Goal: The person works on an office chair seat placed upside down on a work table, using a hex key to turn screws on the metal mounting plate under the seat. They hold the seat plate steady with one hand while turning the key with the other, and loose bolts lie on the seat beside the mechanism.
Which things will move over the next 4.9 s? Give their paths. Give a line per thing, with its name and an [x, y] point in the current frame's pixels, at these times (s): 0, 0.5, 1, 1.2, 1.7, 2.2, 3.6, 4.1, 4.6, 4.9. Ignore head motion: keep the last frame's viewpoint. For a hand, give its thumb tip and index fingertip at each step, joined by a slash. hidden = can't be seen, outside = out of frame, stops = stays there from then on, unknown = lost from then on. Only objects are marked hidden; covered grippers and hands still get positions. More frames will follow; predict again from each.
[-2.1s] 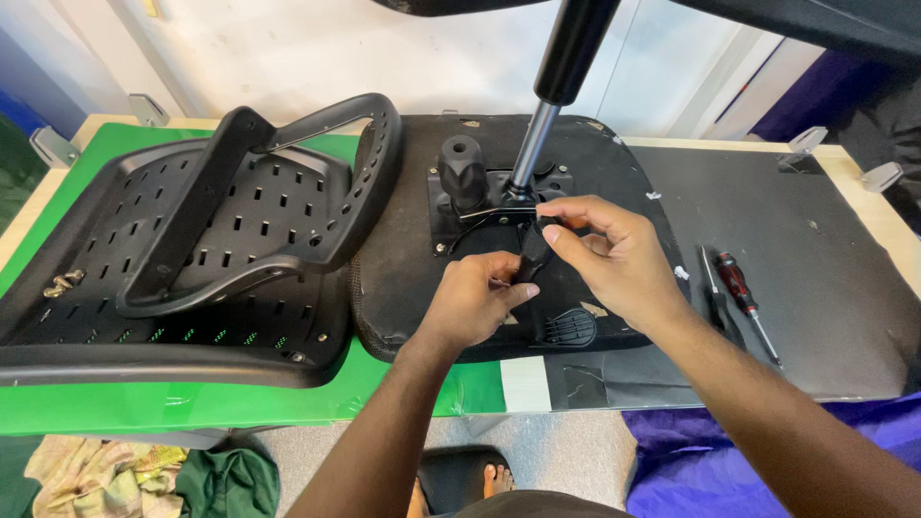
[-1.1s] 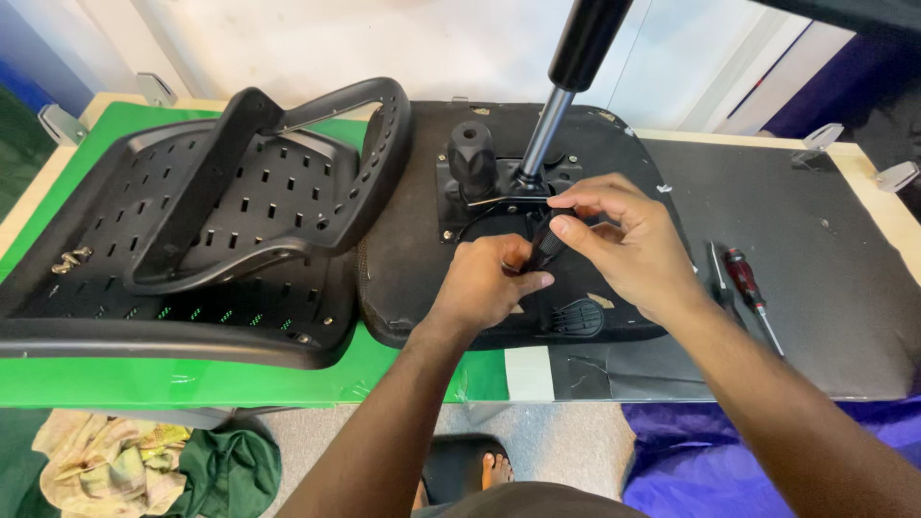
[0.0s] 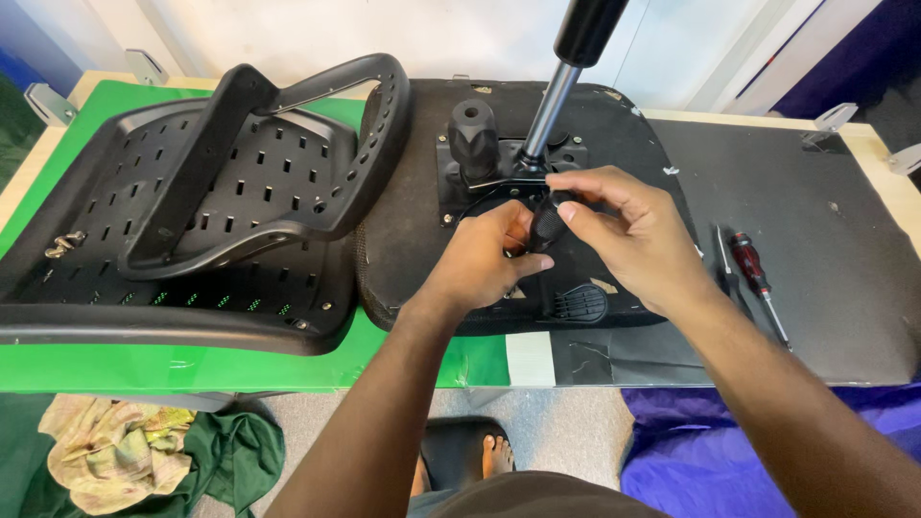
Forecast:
right hand: [564, 212]/[550, 183] [567, 210]/[568, 188] [575, 205]/[588, 179] [573, 206]/[581, 190] [570, 209]/[560, 184] [574, 205]/[571, 186] [570, 208]/[555, 186] [565, 215]/[562, 183] [564, 216]/[555, 193] [567, 218]/[551, 189]

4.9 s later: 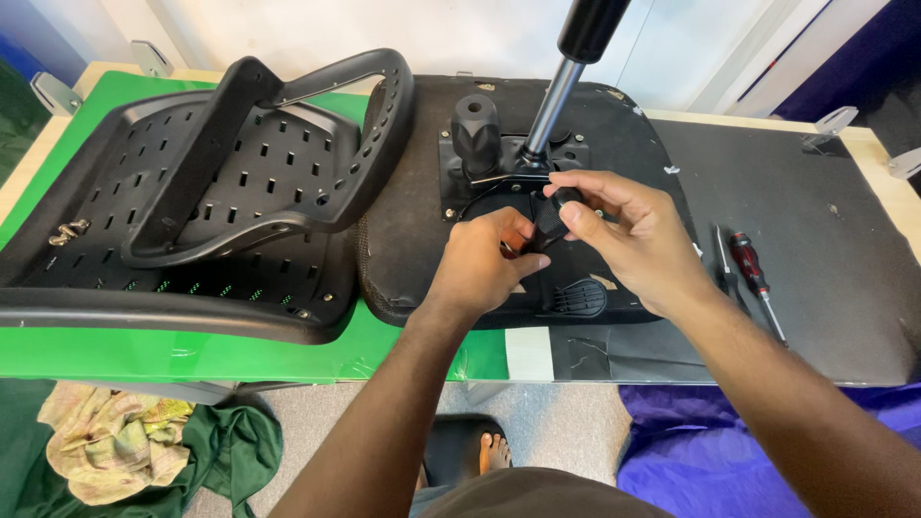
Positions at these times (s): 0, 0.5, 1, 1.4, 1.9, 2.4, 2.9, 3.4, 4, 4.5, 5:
left hand: [545, 261]/[526, 239] [550, 265]/[535, 251] [556, 266]/[538, 245] [555, 261]/[528, 252] [541, 264]/[532, 248] [546, 263]/[546, 229] [558, 265]/[533, 245] [545, 261]/[538, 240] [539, 265]/[538, 245] [546, 264]/[540, 246] [550, 265]/[527, 246]

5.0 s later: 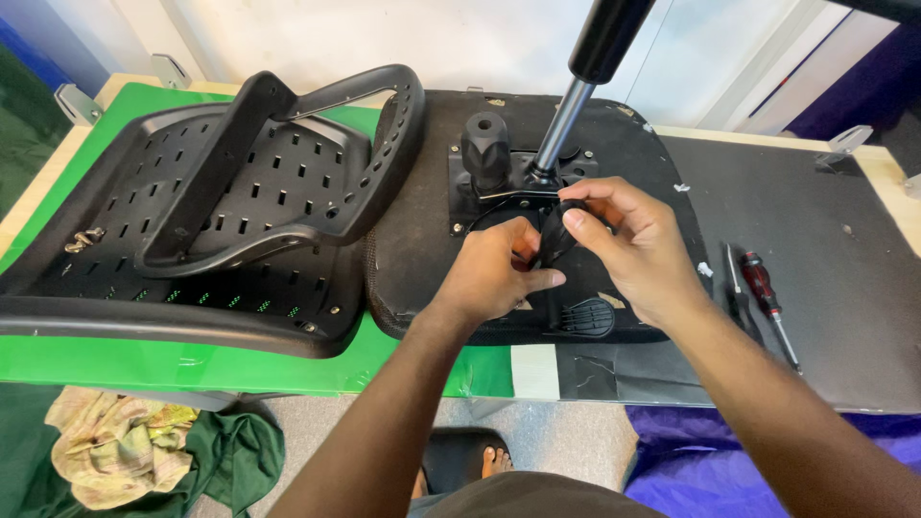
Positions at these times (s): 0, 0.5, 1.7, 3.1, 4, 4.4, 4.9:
right hand: [570, 221]/[563, 201] [564, 216]/[559, 195] [571, 213]/[552, 196] [562, 213]/[547, 197] [556, 219]/[544, 205] [559, 208]/[544, 197] [553, 206]/[539, 191]

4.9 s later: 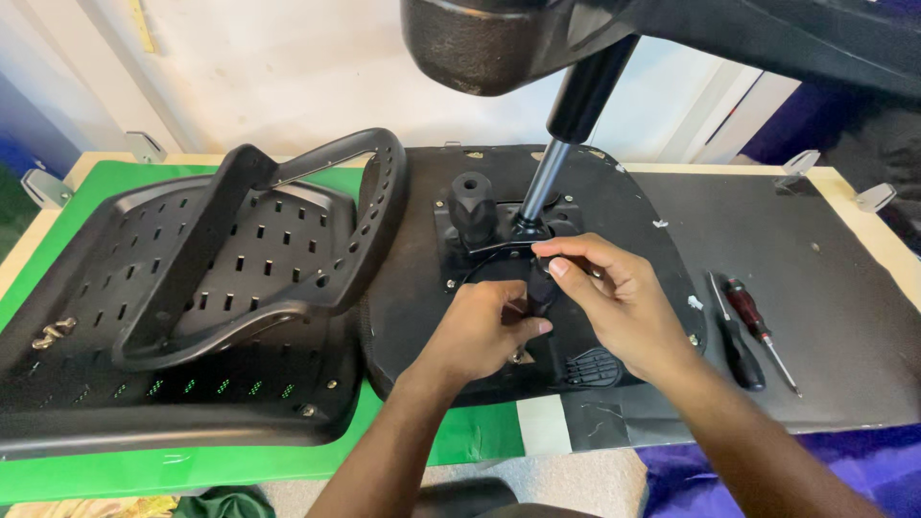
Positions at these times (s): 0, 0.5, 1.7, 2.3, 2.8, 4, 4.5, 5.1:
black-handled hex driver: [540, 292] [541, 290] [545, 298] [548, 298] [550, 295] [553, 298] stops
left hand: [549, 329]/[525, 319] [550, 333]/[522, 315] [548, 334]/[531, 319] [556, 333]/[539, 318] [556, 335]/[542, 317] [562, 335]/[534, 316] [568, 335]/[545, 316] [566, 339]/[542, 329]
right hand: [554, 268]/[537, 253] [558, 272]/[549, 254] [558, 282]/[550, 258] [559, 288]/[551, 261] [571, 274]/[554, 250] [571, 283]/[559, 264] [571, 289]/[576, 269] [574, 290]/[557, 260]

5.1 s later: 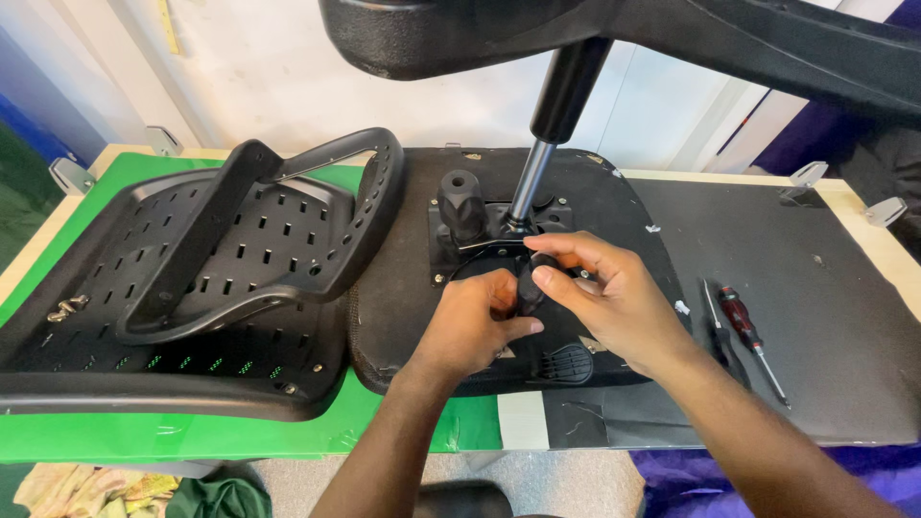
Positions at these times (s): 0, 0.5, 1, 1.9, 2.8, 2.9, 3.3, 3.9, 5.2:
left hand: [537, 326]/[516, 316] [539, 322]/[521, 309] [534, 321]/[515, 306] [528, 322]/[504, 294] [538, 325]/[512, 310] [537, 327]/[513, 305] [536, 320]/[518, 305] [531, 322]/[511, 307] [535, 331]/[506, 312]

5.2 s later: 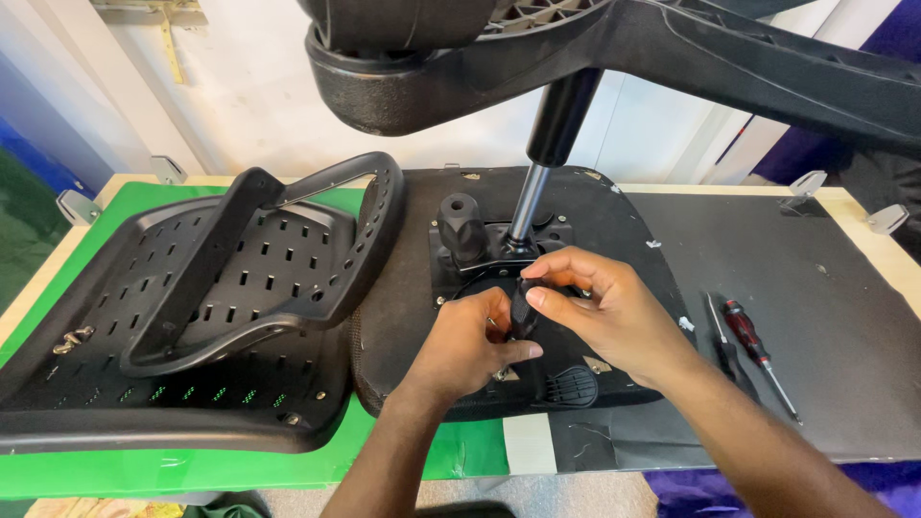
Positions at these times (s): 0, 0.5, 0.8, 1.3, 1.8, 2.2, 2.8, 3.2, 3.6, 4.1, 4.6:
left hand: [534, 355]/[505, 336] [529, 353]/[508, 338] [524, 356]/[510, 334] [530, 356]/[518, 327] [527, 352]/[520, 326] [536, 351]/[511, 336] [534, 353]/[511, 341] [528, 350]/[512, 341] [526, 351]/[524, 332] [534, 351]/[508, 319] [537, 345]/[510, 330]
right hand: [533, 297]/[524, 280] [529, 299]/[521, 279] [529, 302]/[516, 286] [533, 303]/[528, 276] [539, 304]/[523, 284] [541, 303]/[528, 280] [538, 299]/[530, 280] [539, 296]/[518, 281] [539, 298]/[525, 266] [538, 296]/[524, 279] [539, 295]/[545, 282]

